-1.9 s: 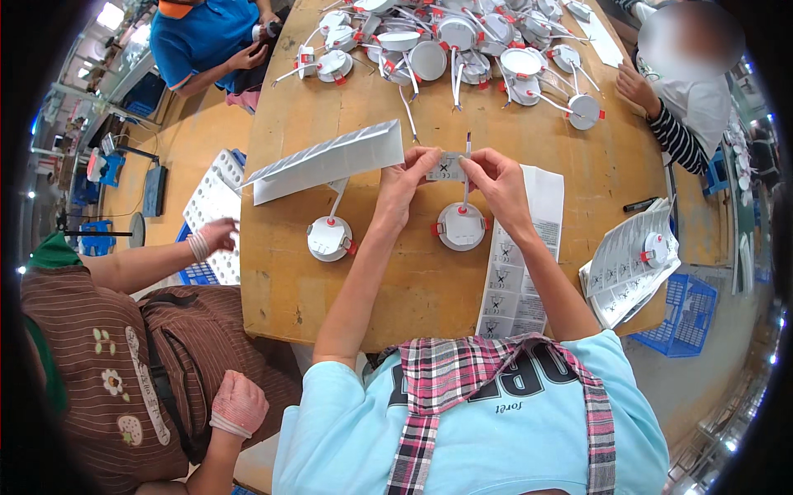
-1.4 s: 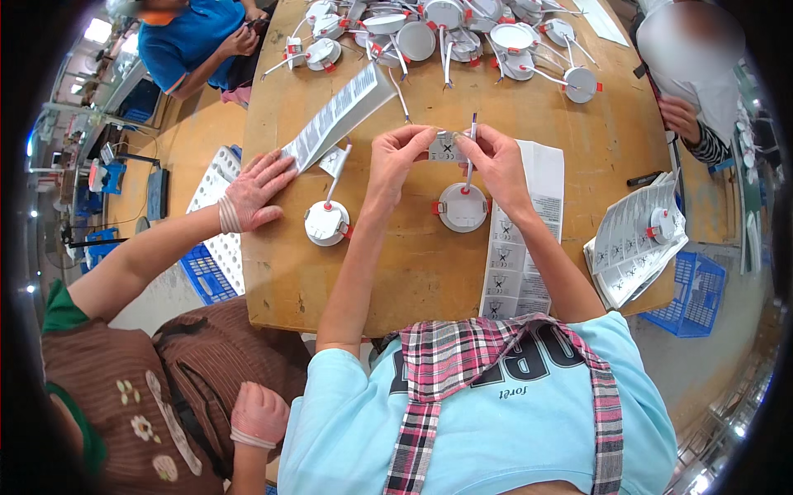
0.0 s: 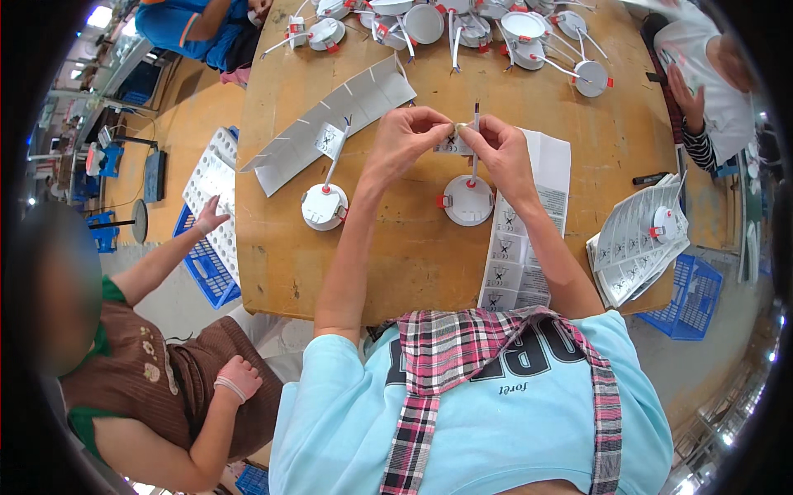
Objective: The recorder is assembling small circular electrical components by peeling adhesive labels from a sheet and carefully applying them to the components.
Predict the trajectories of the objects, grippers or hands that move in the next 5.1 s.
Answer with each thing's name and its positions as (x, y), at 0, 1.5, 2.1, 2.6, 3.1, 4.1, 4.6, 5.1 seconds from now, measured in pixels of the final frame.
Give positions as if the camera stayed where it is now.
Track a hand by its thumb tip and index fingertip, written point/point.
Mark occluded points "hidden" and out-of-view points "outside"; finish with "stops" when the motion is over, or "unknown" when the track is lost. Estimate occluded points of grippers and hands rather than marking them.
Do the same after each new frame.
round white downlight with red clips and wire: (468, 200) (466, 203) (458, 197) (462, 192) (452, 199) (368, 192) stops
silver printed adhesive label: (455, 139) (459, 136) (452, 129) (451, 123) (449, 126) (361, 126) stops
round white downlight with red clips and wire: (472, 32) (472, 32) (472, 32) (472, 32) (472, 32) (472, 32) (478, 98) (472, 202)
left hand: (447, 129)/(449, 126) (448, 125)/(452, 128) (437, 121)/(433, 122) (470, 174)/(461, 168) (460, 176)/(454, 172) (466, 87)/(440, 59) (437, 73)/(434, 75) (467, 189)/(435, 134)
right hand: (464, 130)/(462, 138) (464, 120)/(462, 127) (478, 121)/(464, 132) (480, 126)/(474, 130) (472, 132)/(470, 141) (522, 158)/(512, 152) (528, 159)/(534, 140) (473, 168)/(457, 174)

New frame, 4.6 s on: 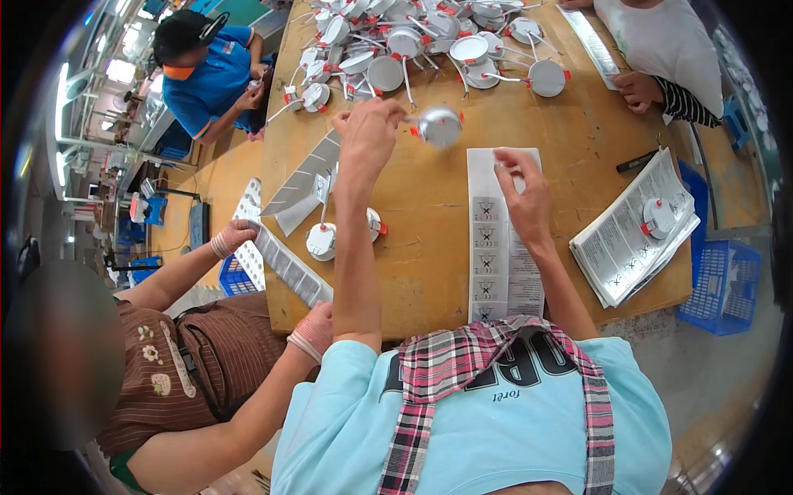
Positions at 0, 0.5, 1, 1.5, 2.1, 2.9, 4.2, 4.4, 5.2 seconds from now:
round white downlight with red clips and wire: (439, 127) (445, 221) (437, 231) (439, 231) (436, 229) (440, 226) (437, 234) (444, 240) (436, 231)
left hand: (399, 114)/(400, 116) (437, 210)/(400, 167) (453, 238)/(442, 208) (460, 237)/(451, 213) (457, 234)/(445, 211) (463, 232)/(434, 205) (472, 248)/(404, 188) (477, 256)/(417, 193) (468, 243)/(433, 204)
right hand: (495, 172)/(498, 153) (443, 191)/(433, 198) (431, 155)/(432, 168) (455, 145)/(457, 165) (444, 140)/(447, 151) (462, 133)/(447, 139) (505, 169)/(497, 178) (501, 172)/(493, 177) (577, 415)/(607, 427)

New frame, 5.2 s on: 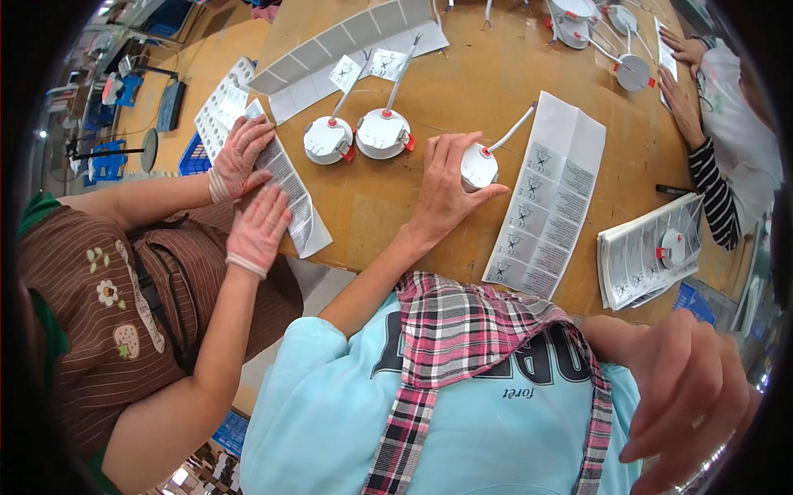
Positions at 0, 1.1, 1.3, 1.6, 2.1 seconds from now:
round white downlight with red clips and wire: (477, 167) (470, 148) (469, 145) (531, 196) (543, 319)
left hand: (504, 190)/(482, 136) (490, 168)/(489, 134) (490, 167)/(494, 136) (532, 216)/(548, 147) (525, 333)/(594, 310)
right hand: (658, 462)/(669, 471) (566, 245)/(566, 241) (562, 239)/(562, 234) (569, 244)/(572, 239) (556, 324)/(563, 329)

